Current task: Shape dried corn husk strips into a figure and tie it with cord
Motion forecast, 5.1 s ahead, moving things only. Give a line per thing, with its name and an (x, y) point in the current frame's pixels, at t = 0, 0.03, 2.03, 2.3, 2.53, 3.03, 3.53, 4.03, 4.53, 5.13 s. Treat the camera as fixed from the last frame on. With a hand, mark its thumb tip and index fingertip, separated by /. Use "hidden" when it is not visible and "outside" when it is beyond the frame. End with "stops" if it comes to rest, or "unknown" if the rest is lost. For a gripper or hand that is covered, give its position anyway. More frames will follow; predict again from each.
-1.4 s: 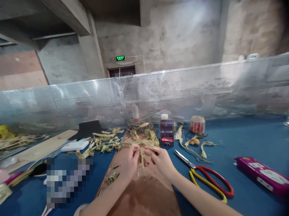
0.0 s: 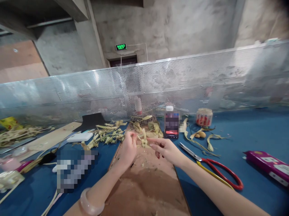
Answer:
corn husk figure: (144, 142) (144, 142) (141, 139) (140, 140) (142, 140) (140, 136) (140, 140) (140, 139) (141, 140) (143, 141)
left hand: (135, 135)/(136, 137) (134, 135)/(135, 137) (136, 134)/(138, 136) (135, 135)/(137, 137) (137, 134)/(139, 136) (134, 133)/(134, 131) (135, 134)/(140, 136) (136, 134)/(140, 138) (137, 136)/(138, 139) (138, 137)/(139, 141)

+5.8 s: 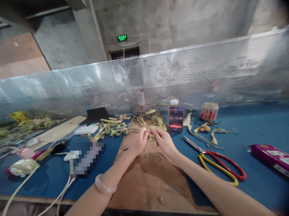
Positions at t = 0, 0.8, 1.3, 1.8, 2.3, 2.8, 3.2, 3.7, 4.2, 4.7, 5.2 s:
corn husk figure: (150, 134) (152, 133) (151, 134) (153, 134) (156, 134) (156, 132) (151, 133) (149, 132) (148, 134) (148, 137) (150, 137)
left hand: (148, 131)/(147, 137) (146, 128)/(148, 132) (146, 129)/(148, 132) (150, 132)/(149, 136) (155, 139)/(155, 139) (154, 138)/(156, 136) (156, 136)/(154, 133) (151, 135)/(148, 131) (150, 137)/(151, 129) (152, 142)/(151, 131) (153, 140)/(153, 132)
right hand: (153, 131)/(154, 138) (158, 127)/(157, 134) (156, 128)/(154, 125) (156, 128)/(155, 134) (159, 126)/(161, 132) (160, 126)/(159, 132) (157, 127)/(156, 134) (155, 129)/(151, 134) (153, 132)/(152, 137) (152, 137)/(153, 140) (153, 134)/(153, 139)

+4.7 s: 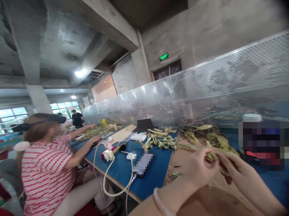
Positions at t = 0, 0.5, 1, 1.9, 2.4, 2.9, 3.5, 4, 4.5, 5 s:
corn husk figure: (211, 156) (215, 156) (215, 153) (220, 161) (222, 162) (217, 158) (223, 153) (227, 152) (223, 159) (214, 156)
left hand: (220, 164)/(217, 149) (221, 162)/(220, 151) (217, 157)/(220, 152) (223, 164)/(229, 161) (225, 165)/(229, 162) (218, 161)/(206, 137) (208, 152)/(211, 156) (208, 153)/(209, 158) (220, 167)/(226, 154) (213, 160)/(217, 155)
right hand: (219, 157)/(219, 163) (220, 153)/(220, 161) (228, 150)/(228, 161) (224, 150)/(228, 158) (225, 146)/(227, 152) (213, 157)/(206, 154) (219, 152)/(214, 155) (224, 150)/(221, 153) (220, 157)/(217, 159) (217, 160)/(216, 162)

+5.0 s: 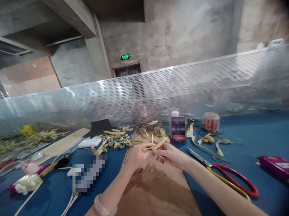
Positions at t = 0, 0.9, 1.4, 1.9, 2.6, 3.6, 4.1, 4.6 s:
left hand: (153, 152)/(156, 147) (150, 148)/(153, 143) (152, 151)/(156, 146) (156, 155)/(159, 152) (154, 150)/(148, 143) (151, 144)/(152, 153) (155, 146)/(159, 144) (156, 148)/(156, 147)
right hand: (154, 152)/(155, 153) (153, 150)/(159, 158) (158, 142)/(156, 138) (162, 140)/(161, 135) (154, 150)/(149, 146) (157, 147)/(155, 146) (156, 147)/(154, 146) (156, 150)/(152, 148)

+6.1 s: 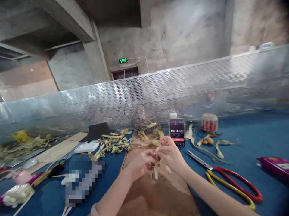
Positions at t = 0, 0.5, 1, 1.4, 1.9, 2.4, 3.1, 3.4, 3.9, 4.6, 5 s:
corn husk figure: (156, 158) (155, 159) (155, 159) (155, 158) (154, 156) (148, 151) (152, 154) (153, 153) (156, 150) (166, 147) (154, 148)
left hand: (157, 163)/(156, 158) (158, 159)/(158, 156) (159, 161)/(157, 158) (158, 159)/(156, 158) (157, 159)/(154, 158) (147, 147)/(149, 146) (153, 151)/(151, 153) (153, 153)/(152, 156) (151, 150)/(156, 149) (152, 148)/(152, 151) (149, 147)/(152, 154)
right hand: (156, 151)/(157, 157) (155, 151)/(156, 157) (156, 150)/(156, 155) (157, 149)/(156, 153) (156, 147)/(157, 152) (154, 154)/(153, 146) (151, 160)/(149, 148) (151, 159)/(149, 154) (157, 147)/(158, 150) (167, 138)/(170, 149) (154, 151)/(157, 153)

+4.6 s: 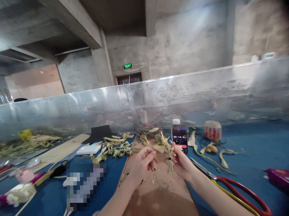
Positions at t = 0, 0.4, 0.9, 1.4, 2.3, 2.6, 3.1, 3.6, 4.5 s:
corn husk figure: (170, 152) (157, 153) (159, 155) (161, 155) (155, 156) (156, 157) (158, 159) stops
left hand: (155, 153)/(156, 156) (153, 151)/(155, 159) (156, 154)/(157, 165) (155, 153)/(156, 166) (157, 156)/(160, 155) (157, 156)/(159, 158) (160, 159)/(161, 161) (160, 160)/(161, 162) (162, 162)/(157, 153)
right hand: (171, 143)/(174, 154) (157, 155)/(161, 159) (156, 156)/(158, 158) (158, 154)/(162, 158) (156, 158)/(154, 156) (160, 152)/(158, 159) (163, 150)/(163, 159) (163, 150)/(164, 159) (156, 158)/(154, 159)

